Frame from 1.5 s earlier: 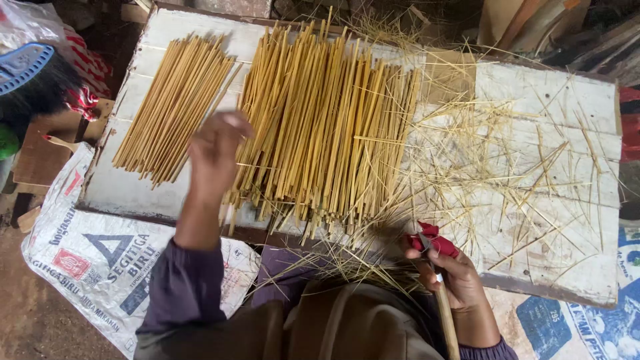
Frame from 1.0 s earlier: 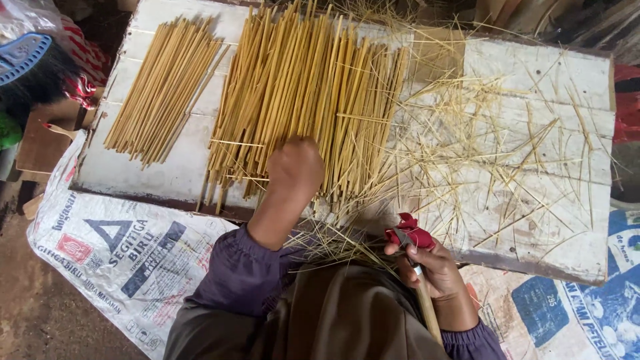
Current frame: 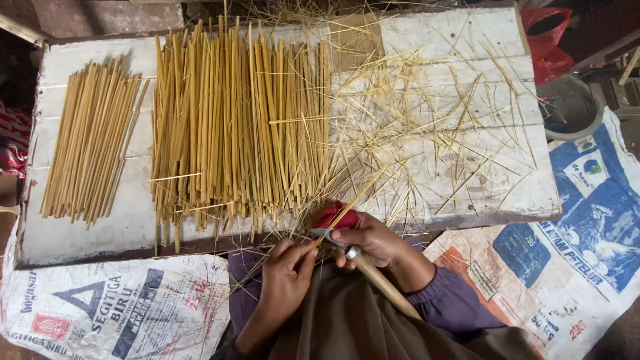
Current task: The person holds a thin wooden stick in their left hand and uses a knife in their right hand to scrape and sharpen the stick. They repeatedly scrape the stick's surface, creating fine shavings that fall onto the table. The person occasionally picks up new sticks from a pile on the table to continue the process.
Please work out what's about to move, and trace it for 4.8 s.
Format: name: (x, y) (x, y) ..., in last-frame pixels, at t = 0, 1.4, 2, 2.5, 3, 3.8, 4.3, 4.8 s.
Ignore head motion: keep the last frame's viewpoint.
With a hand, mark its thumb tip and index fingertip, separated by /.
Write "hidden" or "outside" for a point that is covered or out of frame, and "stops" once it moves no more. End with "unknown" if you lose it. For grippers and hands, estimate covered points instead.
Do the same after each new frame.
knife with long wooden handle: (368, 270) (358, 267) (409, 235) (400, 236) (384, 243) (427, 216) (418, 225) (416, 218)
left hand: (313, 252)/(314, 243) (313, 246)/(316, 237) (311, 251)/(317, 247) (312, 254)/(316, 250) (312, 253)/(314, 251) (307, 255)/(311, 249) (309, 258)/(312, 250) (308, 255)/(309, 255)
right hand: (332, 238)/(320, 229) (325, 238)/(316, 232) (385, 183)/(372, 163) (370, 186)/(357, 169) (360, 206)/(350, 179) (403, 159)/(384, 142) (391, 171)/(377, 156) (393, 167)/(378, 145)

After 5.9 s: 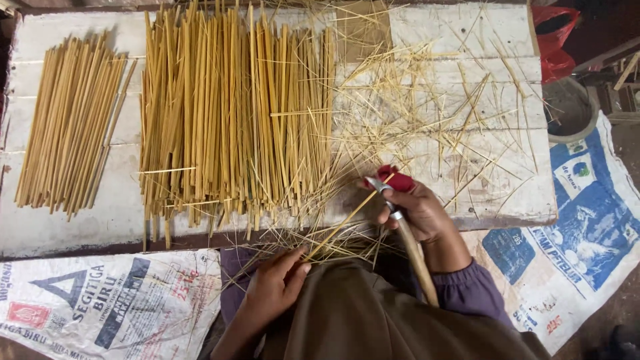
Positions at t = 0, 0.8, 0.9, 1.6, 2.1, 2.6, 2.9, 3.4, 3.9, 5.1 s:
knife with long wooden handle: (409, 240) (367, 258) (409, 230) (425, 224) (425, 222) (417, 230) (385, 250) (379, 256) (376, 252) (408, 248)
thin bamboo stick: (349, 218) (346, 204) (347, 209) (347, 212) (352, 212) (344, 212) (343, 205) (339, 208) (322, 233) (337, 247)
left hand: (306, 268)/(306, 248) (306, 251)/(311, 250) (304, 258)/(306, 253) (304, 260)/(304, 257) (304, 259)/(305, 257) (302, 255)/(303, 249) (305, 247)/(302, 239) (304, 242)/(299, 236) (312, 244)/(314, 235) (332, 256)/(339, 258)
right hand: (385, 194)/(367, 178) (337, 225)/(319, 208) (386, 181)/(365, 164) (407, 161)/(390, 142) (404, 167)/(391, 144) (395, 177)/(385, 149) (356, 206)/(342, 189) (344, 215)/(330, 204) (345, 212)/(330, 199) (385, 199)/(366, 183)

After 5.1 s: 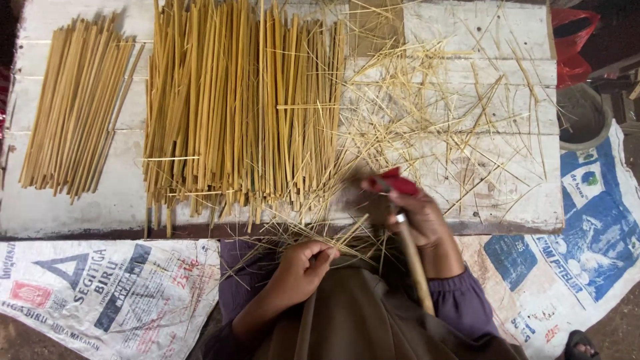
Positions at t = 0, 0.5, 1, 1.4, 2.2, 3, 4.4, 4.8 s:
knife with long wooden handle: (410, 248) (431, 253) (429, 251) (374, 269) (386, 256) (363, 268) (366, 263) (356, 269)
thin bamboo stick: (338, 243) (358, 221) (379, 198) (370, 198) (355, 201) (353, 202) (339, 211) (337, 214)
left hand: (333, 252)/(340, 255) (304, 193)/(314, 183) (269, 236)/(260, 201) (323, 243)/(326, 234) (316, 245)/(320, 241) (314, 249)/(322, 238) (305, 251)/(307, 245) (304, 249)/(307, 243)
right hand: (389, 197)/(371, 180) (425, 205)/(414, 188) (412, 192)/(395, 187) (342, 230)/(336, 224) (357, 215)/(340, 190) (333, 238)/(321, 228) (336, 229)/(319, 205) (326, 239)/(315, 233)

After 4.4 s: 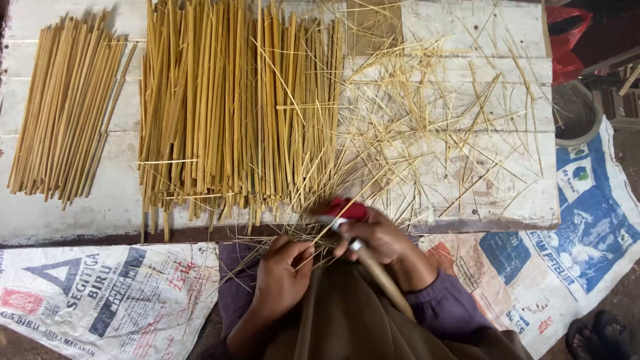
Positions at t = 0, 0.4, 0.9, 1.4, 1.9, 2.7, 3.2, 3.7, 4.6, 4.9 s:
knife with long wooden handle: (371, 264) (361, 270) (386, 252) (417, 235) (416, 236) (404, 237) (377, 260) (406, 242) (394, 268) (411, 254)
thin bamboo stick: (344, 211) (341, 215) (339, 217) (344, 216) (347, 212) (316, 235) (301, 249) (287, 258) (302, 244) (375, 200)
left hand: (309, 252)/(311, 245) (308, 249)/(311, 244) (305, 252)/(308, 245) (306, 253)/(307, 251) (298, 251)/(300, 251) (306, 249)/(307, 244) (310, 245)/(311, 243) (307, 244)/(308, 245) (314, 241)/(319, 236) (316, 272)/(318, 243)
right hand: (341, 229)/(323, 205) (330, 239)/(319, 233) (361, 211)/(344, 189) (396, 180)/(376, 162) (398, 179)/(384, 166) (385, 185)/(371, 167) (347, 218)/(334, 193) (388, 188)/(375, 170) (394, 193)/(348, 192) (391, 195)/(378, 183)

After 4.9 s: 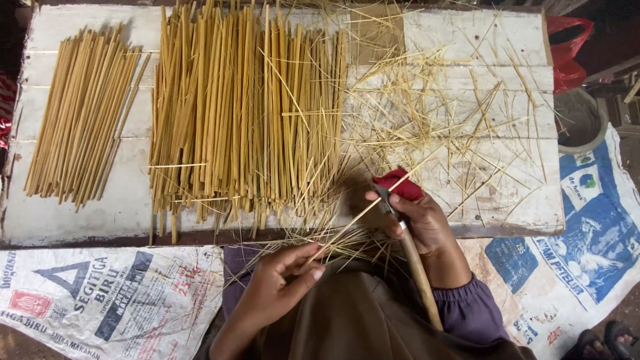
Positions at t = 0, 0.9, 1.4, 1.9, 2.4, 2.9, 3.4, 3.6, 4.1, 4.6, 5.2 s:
knife with long wooden handle: (412, 256) (397, 251) (374, 267) (439, 234) (364, 270) (418, 243) (330, 189) (249, 181) (342, 227) (402, 264) (396, 270)
thin bamboo stick: (375, 203) (358, 207) (357, 207) (353, 215) (356, 198) (344, 223) (185, 125) (120, 127) hidden hidden hidden
left hand: (319, 274)/(320, 245) (312, 255)/(315, 252) (312, 249)/(316, 246) (295, 263)/(298, 258) (313, 239)/(316, 237) (294, 269)/(295, 266) (163, 205)/(162, 205) (120, 180)/(116, 180) (102, 160)/(54, 150) (295, 161)/(292, 158) (286, 155)/(285, 155)
right hand: (391, 198)/(379, 187) (370, 204)/(359, 183) (344, 230)/(329, 214) (429, 171)/(421, 158) (331, 235)/(320, 228) (396, 191)/(380, 175) (280, 122)/(266, 107) (174, 123)/(159, 110) (310, 177)/(293, 168) (386, 220)/(375, 209) (376, 228)/(366, 212)

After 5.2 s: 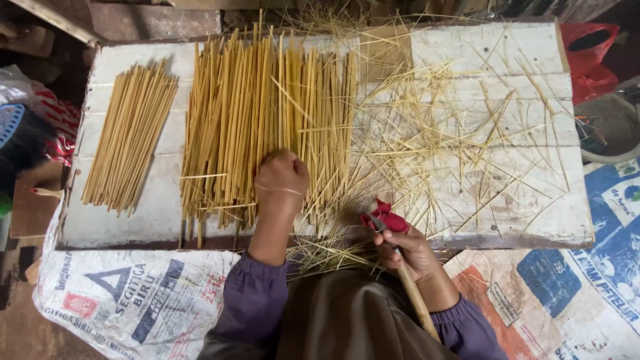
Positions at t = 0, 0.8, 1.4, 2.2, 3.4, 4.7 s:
knife with long wooden handle: (406, 278) (416, 267) (462, 230) (393, 271) (383, 276) (447, 233)
thin bamboo stick: hidden (381, 208) (365, 217) (361, 217) (362, 207) (360, 222)
left hand: (299, 166)/(298, 167) (326, 256)/(326, 252) (319, 262)/(321, 259) (325, 259)/(330, 255) (328, 255)/(335, 248) (319, 268)/(334, 268)
right hand: (385, 236)/(376, 220) (394, 206)/(380, 191) (450, 161)/(440, 148) (362, 226)/(347, 211) (357, 235)/(341, 216) (429, 172)/(414, 155)

